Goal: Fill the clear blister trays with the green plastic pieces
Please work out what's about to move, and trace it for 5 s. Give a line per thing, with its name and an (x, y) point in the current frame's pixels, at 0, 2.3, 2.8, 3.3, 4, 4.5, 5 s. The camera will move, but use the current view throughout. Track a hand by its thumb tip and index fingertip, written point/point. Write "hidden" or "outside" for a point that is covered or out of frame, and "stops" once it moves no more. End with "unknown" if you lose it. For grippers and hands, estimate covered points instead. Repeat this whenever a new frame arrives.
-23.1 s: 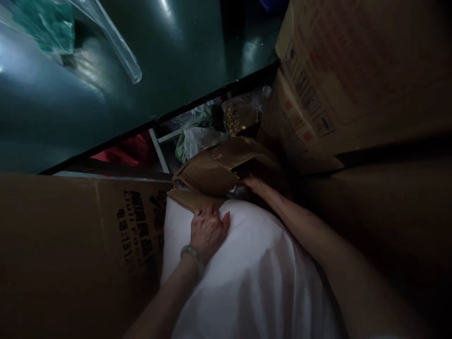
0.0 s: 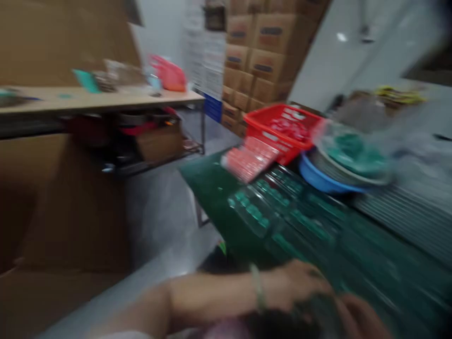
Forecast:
handful of green plastic pieces: (316, 312) hidden (283, 229) (313, 259) (330, 287) (338, 300) (348, 311)
single green plastic piece: hidden hidden hidden hidden (370, 287) (371, 295) (362, 294)
right hand: (324, 279)/(321, 281) outside outside (335, 264)/(325, 248) (387, 292)/(371, 286) (385, 299)/(371, 290) (371, 303)/(353, 285)

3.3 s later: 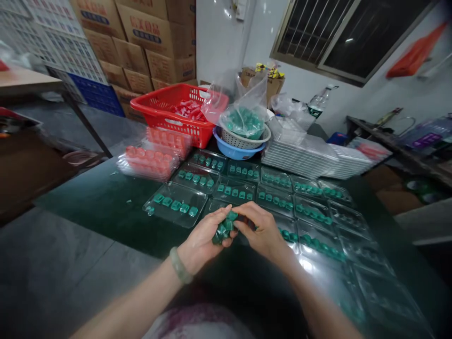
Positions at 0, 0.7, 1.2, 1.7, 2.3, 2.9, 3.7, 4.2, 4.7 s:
handful of green plastic pieces: (225, 228) (240, 241) (245, 247) (252, 249) (253, 255) (254, 259) (280, 269) (262, 237) (267, 235)
single green plastic piece: hidden (261, 223) (262, 228) (259, 230) (263, 237) (267, 244) (307, 249) (343, 207) (334, 207)
left hand: (233, 209)/(234, 213) (251, 224)/(254, 220) (259, 228)/(259, 227) (263, 232)/(263, 237) (267, 234)/(262, 241) (272, 245)/(267, 243) (296, 250)/(293, 258) (276, 226)/(272, 224) (278, 221)/(276, 221)
right hand: (238, 222)/(229, 214) (268, 220)/(262, 222) (267, 225)/(262, 224) (263, 233)/(256, 226) (264, 238)/(258, 233) (276, 248)/(272, 248) (319, 256)/(314, 243) (344, 209)/(341, 204) (337, 209)/(333, 208)

